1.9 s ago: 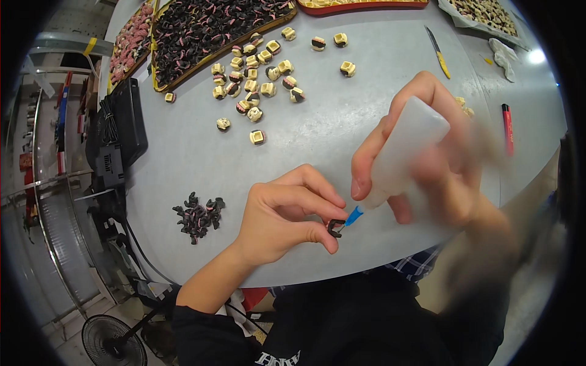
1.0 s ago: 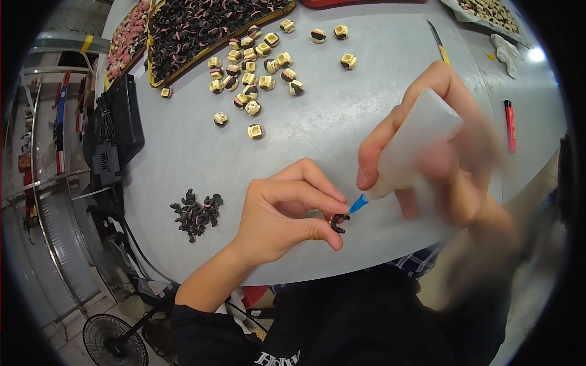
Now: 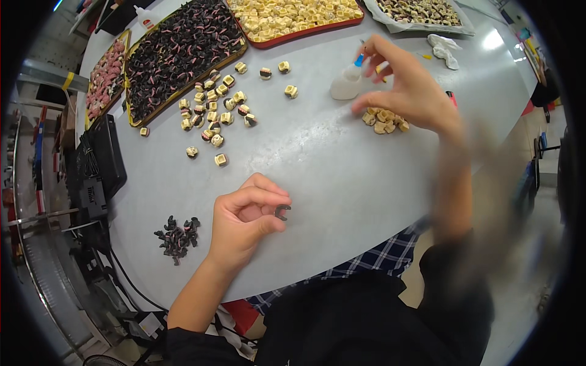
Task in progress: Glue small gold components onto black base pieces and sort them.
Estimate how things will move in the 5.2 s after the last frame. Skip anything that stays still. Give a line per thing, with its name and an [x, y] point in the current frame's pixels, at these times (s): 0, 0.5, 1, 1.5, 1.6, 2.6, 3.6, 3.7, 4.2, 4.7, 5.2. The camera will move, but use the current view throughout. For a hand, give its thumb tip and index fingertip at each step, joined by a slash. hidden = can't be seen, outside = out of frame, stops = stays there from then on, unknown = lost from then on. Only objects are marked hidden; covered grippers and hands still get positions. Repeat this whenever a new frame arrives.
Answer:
glue bottle with blue nozzle: [348, 81] [345, 82] [345, 82] [345, 82] [345, 82] [345, 82] [345, 82] [343, 79] [322, 122] [330, 127] [312, 143]
black C-shaped piece: [281, 212] [281, 211] [267, 212] [278, 217] [278, 215] hidden [242, 77] stops
pale gold cube component: hidden hidden [289, 202] [283, 212] [285, 210] [288, 214] [244, 73] stops
black C-shaped piece: hidden hidden hidden hidden hidden hidden [196, 196] [200, 195] [272, 191] [283, 218] [287, 214]
left hand: [286, 229]/[285, 202] [286, 227]/[285, 201] [286, 223]/[265, 201] [289, 223]/[274, 202] [289, 219]/[278, 197] [277, 208]/[283, 199] [200, 204]/[198, 189] [205, 201]/[203, 181] [271, 198]/[277, 176] [290, 229]/[278, 180] [299, 228]/[270, 169]
right hand: [363, 98]/[368, 69] [370, 122]/[373, 111] [301, 214]/[288, 190] [291, 215]/[274, 195] [290, 216]/[271, 194] [287, 213]/[306, 177] [340, 82]/[352, 49] [336, 84]/[341, 54] [328, 105]/[299, 85] [340, 125]/[321, 95] [311, 136]/[306, 131]

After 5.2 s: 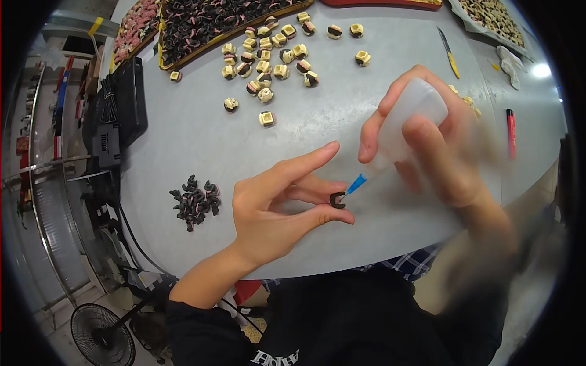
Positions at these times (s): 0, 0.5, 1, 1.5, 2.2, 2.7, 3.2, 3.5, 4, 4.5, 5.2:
glue bottle with blue nozzle: [406, 125] [400, 133] [405, 130] [424, 111] [435, 52] stops
black C-shaped piece: [336, 199] [339, 202] [339, 203] [336, 198] [314, 184] [318, 179] [316, 182] [313, 186] [323, 197] [332, 204] [344, 123]
pale gold cube component: hidden hidden hidden hidden hidden [449, 85] [394, 176] [360, 159] [336, 190] [342, 203] [343, 215]
left hand: [344, 217]/[329, 142] [345, 219]/[332, 147] [347, 220]/[331, 145] [345, 217]/[323, 135] [325, 197]/[303, 130] [327, 193]/[312, 136] [325, 195]/[312, 157] [327, 199]/[312, 168] [333, 208]/[319, 184] [335, 208]/[337, 185] [334, 211]/[343, 199]
right hand: [415, 117]/[387, 108] [401, 124]/[384, 119] [408, 122]/[391, 114] [437, 102]/[409, 96] [431, 62]/[446, 41] [454, 90]/[463, 88] [394, 195]/[384, 171] [363, 178]/[340, 154] [344, 194]/[329, 149] [350, 210]/[345, 159] [347, 217]/[373, 166]

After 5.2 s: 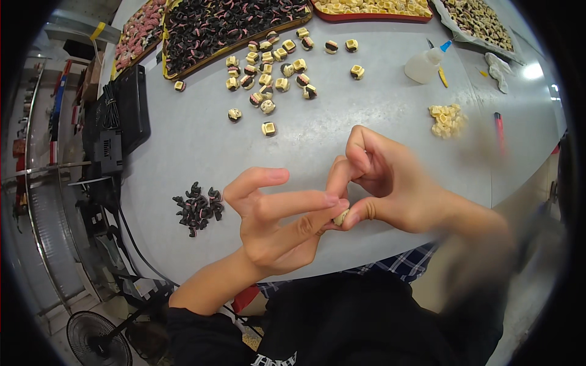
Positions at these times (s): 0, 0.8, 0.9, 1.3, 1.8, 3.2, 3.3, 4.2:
glue bottle with blue nozzle: [424, 66] [424, 66] [424, 66] [424, 66] [411, 96] [397, 141] [400, 138] [447, 51]
black C-shaped piece: [341, 133] [345, 52] stops
pale gold cube component: [341, 217] [346, 49] stops
black C-shaped piece: hidden [200, 177] [202, 171] [221, 180] [308, 192] [334, 208] [334, 208] [316, 192]
left hand: [333, 214]/[341, 201] [203, 188]/[195, 173] [205, 181]/[199, 166] [228, 181]/[224, 161] [315, 207]/[307, 183] [334, 221]/[333, 194] [334, 220]/[333, 195] [319, 210]/[319, 179]
right hand: [345, 218]/[368, 171] [388, 119]/[390, 104] [414, 108]/[424, 87] [417, 72]/[442, 46] [425, 99]/[400, 65] [405, 144]/[387, 122] [409, 145]/[388, 121] [456, 57]/[440, 38]

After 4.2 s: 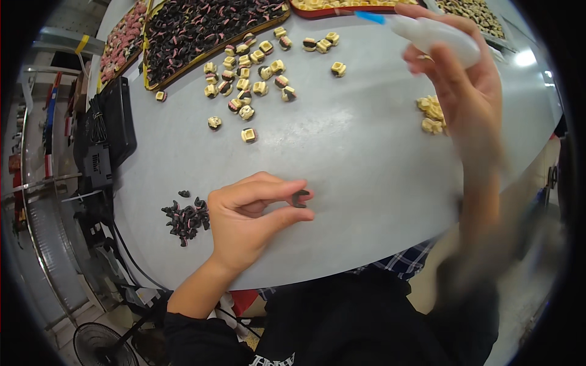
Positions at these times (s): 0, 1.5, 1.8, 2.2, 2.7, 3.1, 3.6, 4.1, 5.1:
glue bottle with blue nozzle: [432, 39] [410, 53] stops
black C-shaped piece: [299, 199] [291, 192] [296, 196] [315, 221] [306, 214] [309, 218] [312, 222] [306, 197] [330, 198]
pale gold cube component: hidden [319, 187] [314, 191] [328, 215] [315, 211] [323, 230] [320, 220] [312, 196] [324, 201]
left hand: [304, 216]/[301, 185] [299, 205]/[287, 185] [303, 206]/[295, 191] [323, 228]/[318, 217] [313, 219]/[312, 201] [318, 225]/[323, 210] [312, 216]/[322, 204] [316, 212]/[307, 178] [317, 215]/[317, 190]
right hand: [443, 45]/[425, 26] [334, 204]/[314, 183] [326, 194]/[310, 175] [341, 218]/[322, 184] [328, 214]/[311, 183] [335, 239]/[346, 176] [326, 224]/[343, 177] [324, 187]/[330, 166] [332, 210]/[338, 165]

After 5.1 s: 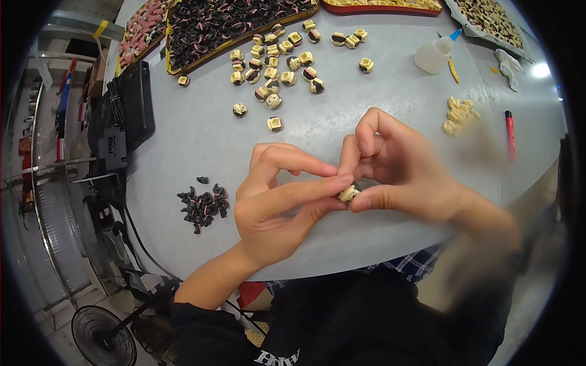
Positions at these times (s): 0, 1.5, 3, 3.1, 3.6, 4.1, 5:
glue bottle with blue nozzle: [434, 55] [434, 55] [404, 145] [405, 143] [399, 147] [405, 146] [463, 54]
black C-shaped piece: [353, 191] [321, 95] stops
pale gold cube component: [347, 193] [322, 91] stops
left hand: [339, 207]/[343, 181] [214, 174]/[202, 170] [350, 229]/[348, 153] [350, 230]/[349, 154] unknown
right hand: [357, 202]/[364, 157] [468, 52]/[492, 38] [421, 151]/[389, 125] [418, 151]/[390, 125] [404, 156]/[386, 131] [408, 157]/[392, 131] [476, 71]/[459, 50]

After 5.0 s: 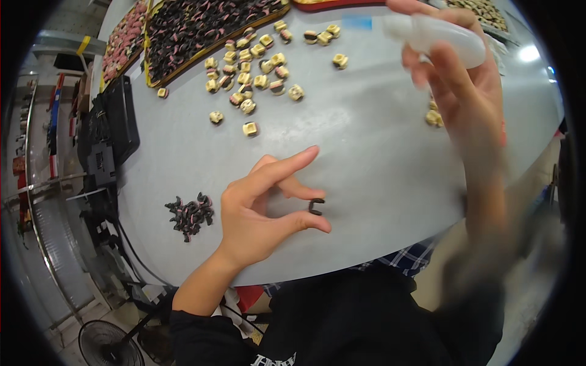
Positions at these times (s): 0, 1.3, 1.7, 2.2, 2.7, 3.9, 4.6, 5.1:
glue bottle with blue nozzle: [438, 38] [424, 37] stops
black C-shaped piece: [315, 206] [287, 181] [290, 186] [288, 187] [294, 191] [319, 232] [336, 150] [292, 61]
pale gold cube component: hidden [346, 146] [342, 141] [327, 169] [313, 195] [328, 229] [337, 146] [294, 58]
left hand: [327, 226]/[316, 149] [305, 199]/[284, 151] [309, 203]/[290, 167] [308, 204]/[289, 170] [312, 205]/[271, 148] [319, 216]/[330, 213] [264, 166]/[260, 145] [208, 198]/[204, 183]
right hand: [454, 56]/[436, 36] [357, 161]/[343, 142] [348, 160]/[338, 137] [338, 177]/[323, 156] [325, 199]/[310, 165] [333, 231]/[348, 182] [343, 159]/[346, 120] [399, 75]/[413, 38]

